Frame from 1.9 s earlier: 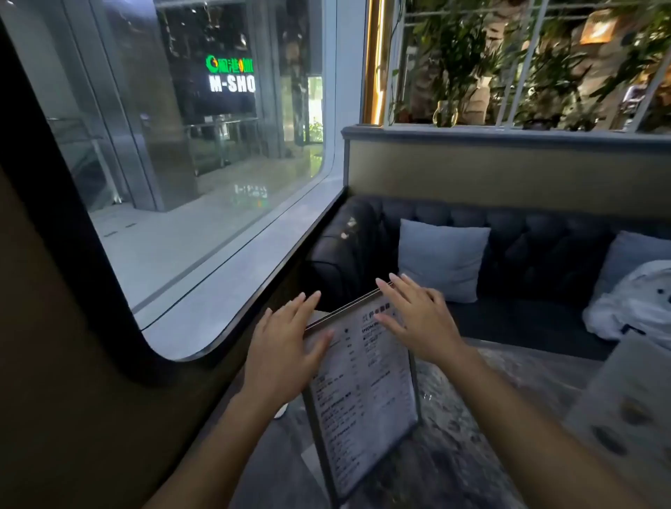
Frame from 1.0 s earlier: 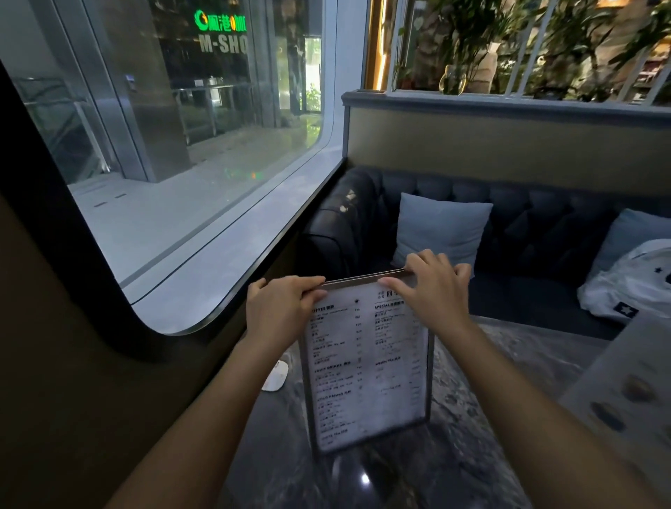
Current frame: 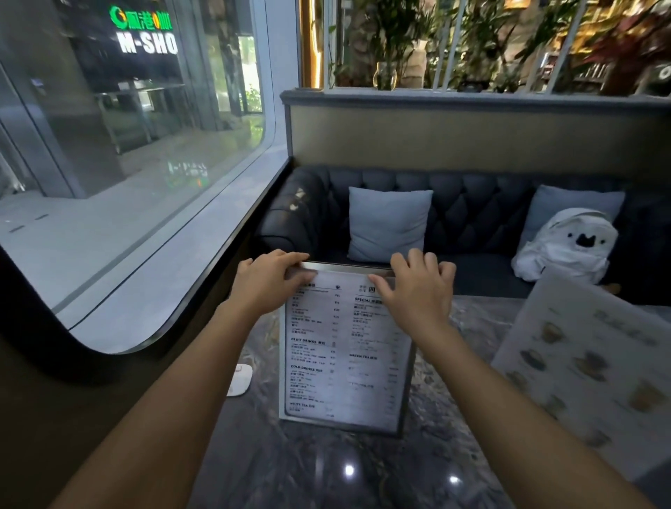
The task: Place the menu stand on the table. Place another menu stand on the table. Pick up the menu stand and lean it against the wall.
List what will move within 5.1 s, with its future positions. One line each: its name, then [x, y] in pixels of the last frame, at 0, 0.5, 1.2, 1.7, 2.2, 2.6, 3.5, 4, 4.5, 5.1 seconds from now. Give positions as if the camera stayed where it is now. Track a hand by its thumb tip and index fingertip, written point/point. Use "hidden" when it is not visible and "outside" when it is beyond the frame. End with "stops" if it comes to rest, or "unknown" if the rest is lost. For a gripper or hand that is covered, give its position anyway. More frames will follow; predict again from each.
gray-framed text menu stand: [348, 349] [353, 343] [353, 343] [353, 343] [353, 343] [353, 343] [347, 348] [346, 346] [341, 346] [245, 395]
clear acrylic drink picture menu stand: [585, 373] [585, 373] [596, 390] [577, 375] [574, 380] [573, 380] [573, 380] [573, 380] [573, 380] hidden
left hand: [313, 268]/[307, 251] [441, 259]/[433, 226] [576, 300]/[605, 280] [564, 286]/[598, 286] [577, 295]/[601, 288] [547, 278]/[535, 253] [310, 276]/[285, 244] [290, 333]/[292, 320] [279, 342]/[283, 339] [159, 449]/[154, 443]
right hand: [376, 276]/[398, 273] [495, 267]/[518, 248] outside outside outside/[661, 302] [596, 280]/[608, 257] [409, 299]/[425, 280] [404, 344]/[404, 337] [401, 340]/[399, 339] [316, 351]/[309, 354]

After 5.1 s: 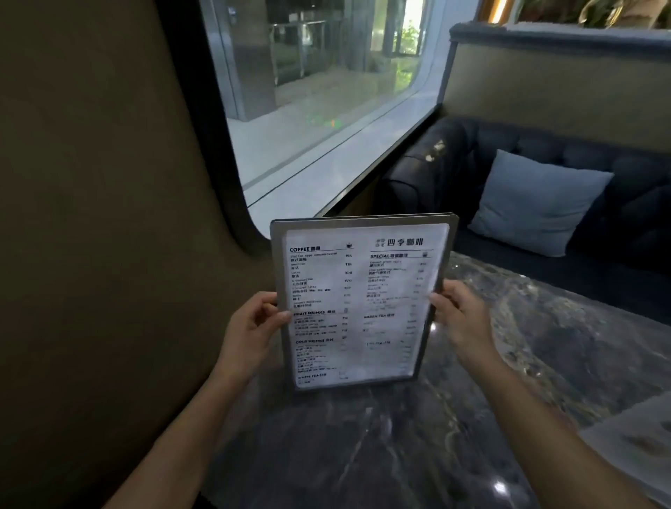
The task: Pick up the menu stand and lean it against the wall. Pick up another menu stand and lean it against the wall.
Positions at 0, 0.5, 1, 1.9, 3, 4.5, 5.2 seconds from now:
gray-framed text menu stand: [360, 302] [274, 368] [235, 390] [229, 394] [182, 350] [157, 349] [157, 349]
left hand: [290, 313]/[290, 306] [199, 414]/[197, 407] [170, 461]/[168, 455] [198, 497]/[185, 476] [163, 453]/[161, 450] [481, 425]/[463, 400] [643, 426]/[631, 397]
right hand: [429, 291]/[425, 290] [341, 313]/[336, 316] [304, 313]/[295, 311] [317, 355]/[317, 343] [279, 336]/[279, 341] [589, 464]/[597, 429] outside

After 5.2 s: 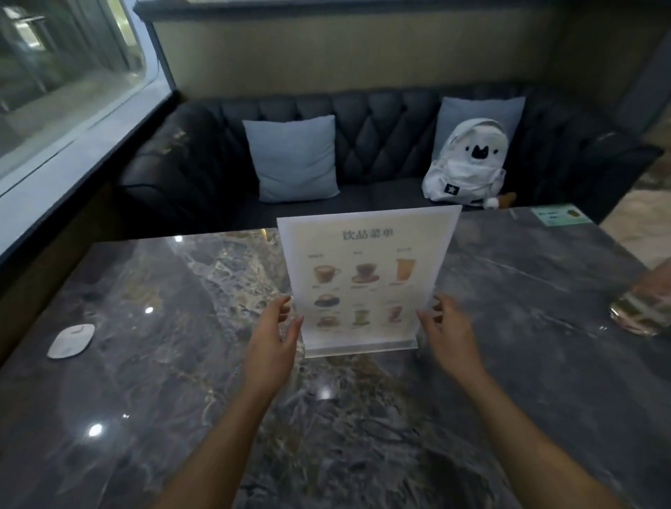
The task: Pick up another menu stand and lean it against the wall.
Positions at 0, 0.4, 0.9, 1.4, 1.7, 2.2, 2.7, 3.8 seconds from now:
clear acrylic drink picture menu stand: [364, 283] [364, 286] [279, 284] [80, 295] outside outside outside outside
left hand: [300, 315]/[293, 297] [297, 301]/[296, 305] [210, 310]/[208, 319] outside outside outside outside outside
right hand: [418, 310]/[428, 297] [411, 294]/[420, 296] [334, 283]/[339, 282] [165, 278]/[176, 278] [75, 276]/[81, 270] [33, 285]/[25, 284] outside outside

